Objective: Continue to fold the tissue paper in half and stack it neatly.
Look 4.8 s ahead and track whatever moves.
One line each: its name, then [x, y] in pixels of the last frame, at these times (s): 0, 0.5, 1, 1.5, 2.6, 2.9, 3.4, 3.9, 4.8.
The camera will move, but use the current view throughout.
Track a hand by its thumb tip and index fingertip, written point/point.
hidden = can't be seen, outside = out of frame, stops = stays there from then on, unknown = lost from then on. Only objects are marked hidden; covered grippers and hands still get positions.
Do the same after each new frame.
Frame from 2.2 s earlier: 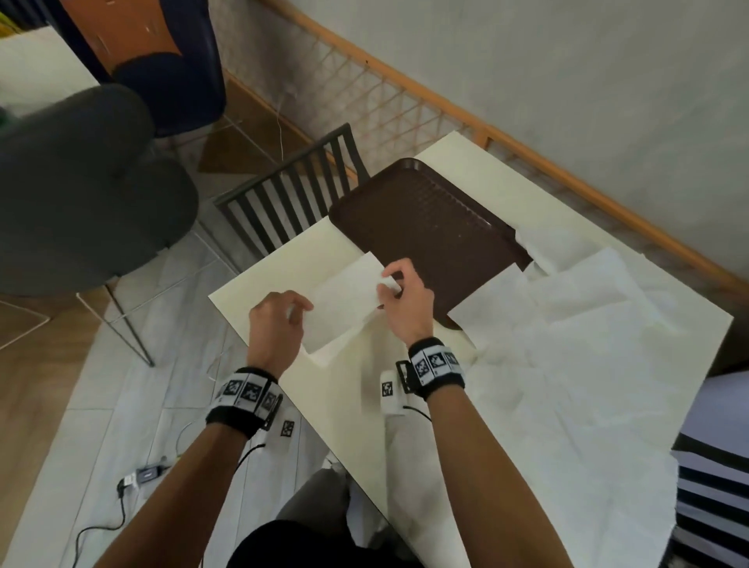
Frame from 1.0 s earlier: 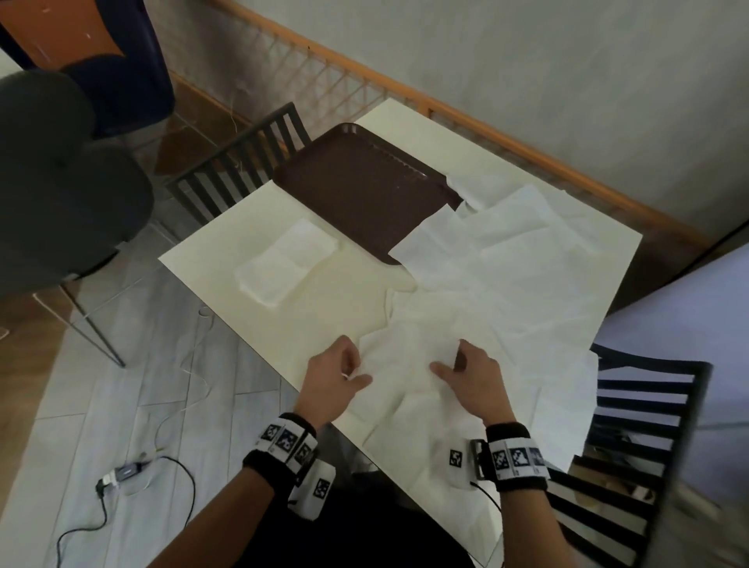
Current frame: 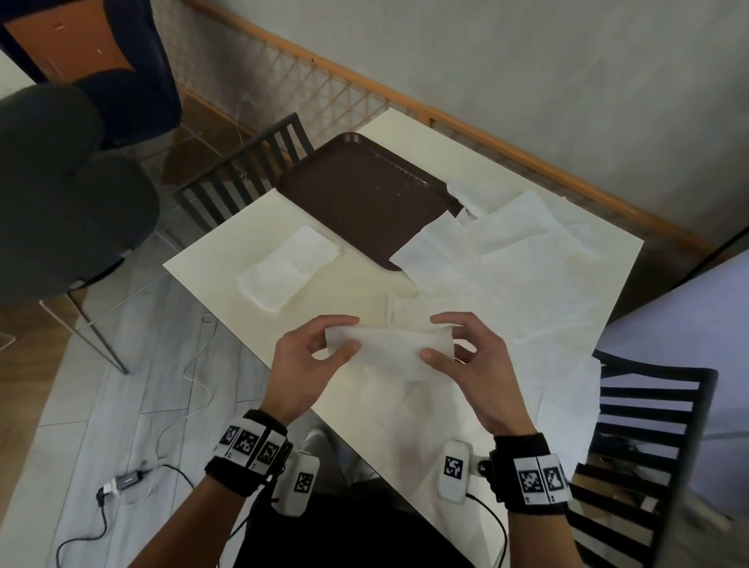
white tissue paper: [390, 349] [365, 313] [310, 258] [288, 261] [290, 269] stops
white tissue paper: hidden hidden hidden hidden [415, 379] [415, 379] [432, 386] [402, 373] [391, 341]
left hand: [356, 342]/[358, 323] [338, 321]/[334, 315] [257, 245]/[265, 243] [262, 288]/[261, 277] [387, 396]/[376, 391] [387, 396]/[385, 388] [404, 357]/[395, 352] [390, 369]/[368, 330] [362, 337]/[357, 333]
right hand: [424, 352]/[436, 321] [410, 332]/[418, 316] [348, 252]/[353, 237] [319, 238]/[313, 228] [438, 361]/[444, 347] [427, 402]/[438, 377] [455, 326]/[462, 330] [418, 357]/[442, 339] [424, 333]/[430, 329]

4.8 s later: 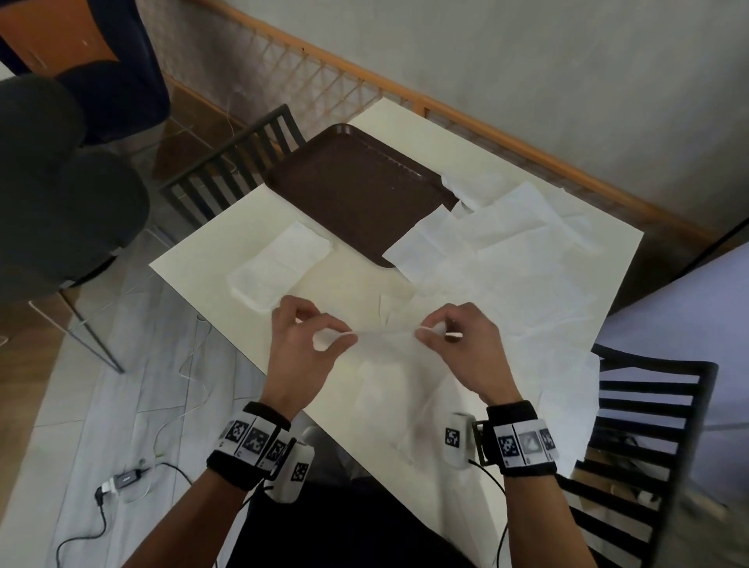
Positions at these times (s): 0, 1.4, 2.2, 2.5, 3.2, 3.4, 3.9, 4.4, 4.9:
white tissue paper: [384, 342] [277, 264] [277, 264] [277, 264] [277, 264] [277, 264] [277, 264] [277, 264] hidden
white tissue paper: hidden [405, 373] [398, 383] [398, 379] [377, 317] [380, 313] [381, 309] [326, 280] [275, 251]
left hand: [353, 339]/[348, 334] [400, 383]/[379, 364] [361, 353]/[357, 350] [364, 357]/[359, 352] [349, 296]/[324, 271] [353, 307]/[314, 260] [350, 315]/[346, 305] [318, 270]/[318, 271] [224, 256]/[236, 252]
right hand: [418, 333]/[424, 329] [419, 344]/[432, 325] [451, 335]/[451, 333] [443, 341]/[435, 338] [431, 295]/[444, 324] [433, 290]/[443, 280] [419, 314]/[427, 300] [329, 285]/[344, 288] [307, 220]/[312, 204]

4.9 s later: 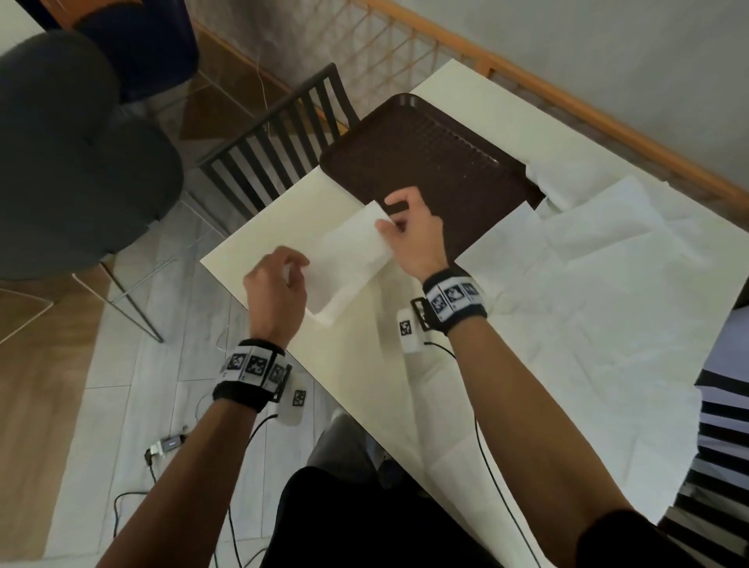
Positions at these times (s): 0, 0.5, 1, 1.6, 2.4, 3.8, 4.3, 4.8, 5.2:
white tissue paper: hidden hidden [471, 421] [474, 429] [440, 371] [395, 335] [412, 335] [414, 314] [409, 299]
left hand: [290, 267]/[303, 262] [339, 318]/[336, 306] [440, 420]/[415, 396] [431, 398]/[413, 403] [430, 381]/[414, 330] [376, 352]/[374, 354] [383, 326]/[383, 301] [373, 308]/[376, 292] [342, 266]/[347, 289]
right hand: [380, 224]/[387, 204] [413, 260]/[417, 250] [495, 395]/[508, 356] [512, 383]/[527, 372] [489, 344]/[492, 319] [402, 372]/[416, 350] [434, 330]/[443, 326] [439, 303]/[445, 294] [466, 277]/[476, 283]

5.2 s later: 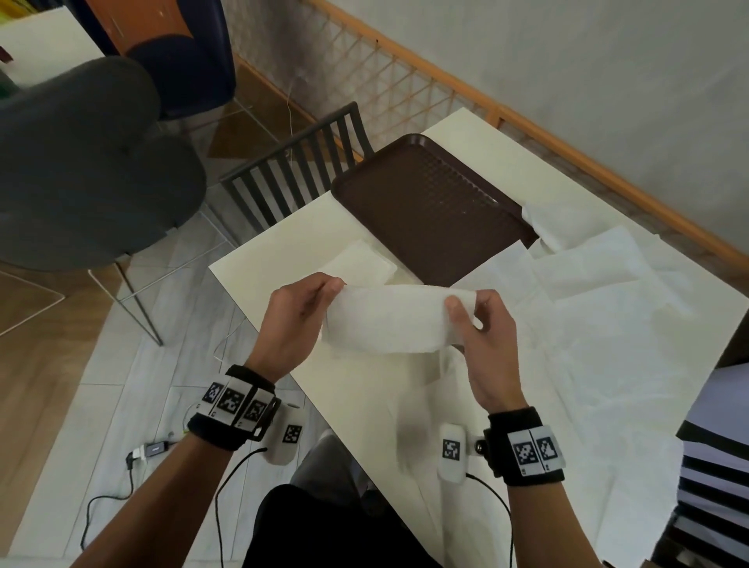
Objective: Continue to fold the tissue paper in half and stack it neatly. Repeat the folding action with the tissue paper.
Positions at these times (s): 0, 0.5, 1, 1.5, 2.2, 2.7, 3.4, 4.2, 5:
white tissue paper: [396, 317] [391, 357] [397, 363] [366, 327] [341, 285] [345, 297] [345, 297] [345, 297] hidden
white tissue paper: hidden hidden hidden hidden hidden [453, 449] [436, 412] [439, 380] [345, 281]
left hand: [335, 280]/[338, 302] [346, 315]/[357, 328] [370, 326]/[351, 352] [361, 298]/[356, 294] [314, 307]/[298, 290] [426, 428]/[407, 422] [409, 394]/[377, 345] [405, 383]/[407, 374] [302, 275]/[295, 292]
right hand: [451, 302]/[460, 310] [438, 331]/[458, 367] [434, 335]/[435, 335] [381, 293]/[395, 318] [378, 254]/[381, 242] [457, 415]/[452, 390] [472, 383]/[480, 370] [449, 403]/[458, 372] [377, 252]/[382, 254]

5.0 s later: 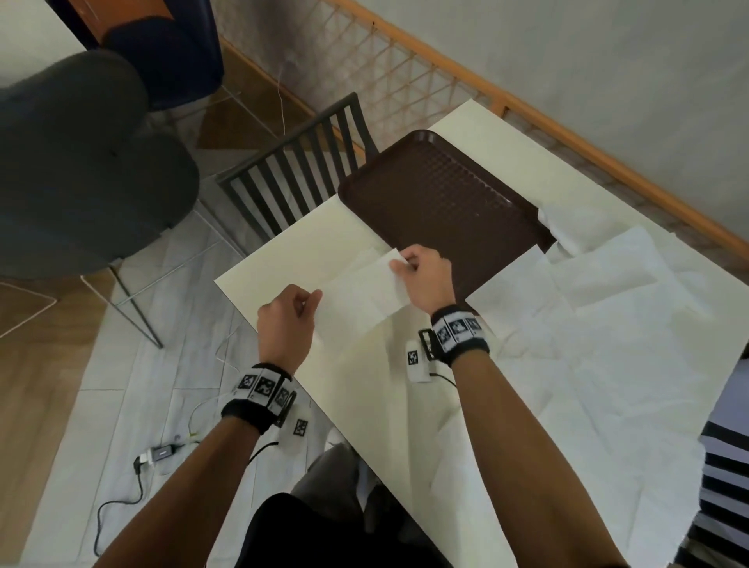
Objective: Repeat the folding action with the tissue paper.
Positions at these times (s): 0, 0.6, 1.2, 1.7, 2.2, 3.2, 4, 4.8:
white tissue paper: hidden [500, 430] [562, 433] [565, 440] [502, 417] [364, 299] stops
left hand: [317, 292]/[310, 309] [436, 391]/[421, 386] [505, 424]/[473, 389] [521, 417]/[521, 389] [504, 417]/[494, 415] [319, 318]/[322, 310] [528, 484]/[496, 423] [547, 448]/[491, 371]
right hand: [392, 263]/[396, 264] [506, 376]/[513, 361] [598, 402]/[604, 426] [618, 428]/[651, 395] [502, 427]/[504, 396] [400, 272]/[396, 267] [568, 438]/[594, 450] [619, 420]/[624, 422]

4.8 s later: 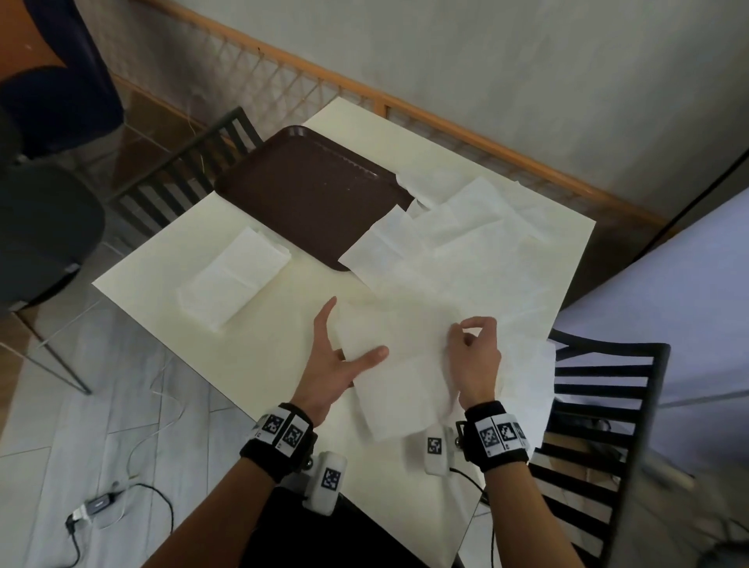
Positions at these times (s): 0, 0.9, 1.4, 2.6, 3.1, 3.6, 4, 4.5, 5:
white tissue paper: [396, 365] [333, 300] [242, 276] [243, 266] [233, 276] [233, 276] [233, 276] [233, 276] hidden
white tissue paper: hidden hidden hidden hidden [377, 357] [373, 354] [371, 339] [326, 314] [227, 262]
left hand: [384, 351]/[337, 301] [324, 299]/[318, 288] [230, 271]/[219, 260] [247, 305]/[260, 272] [369, 362]/[363, 315] [343, 317]/[343, 317] [351, 342]/[341, 295] [294, 311]/[283, 311] [188, 269]/[178, 290]
right hand: [461, 326]/[465, 327] [331, 310]/[337, 284] [254, 266]/[256, 265] [281, 245]/[282, 240] [398, 369]/[407, 355] [418, 335]/[438, 309] [402, 338]/[412, 315] [381, 315]/[377, 304] [261, 233]/[270, 229]

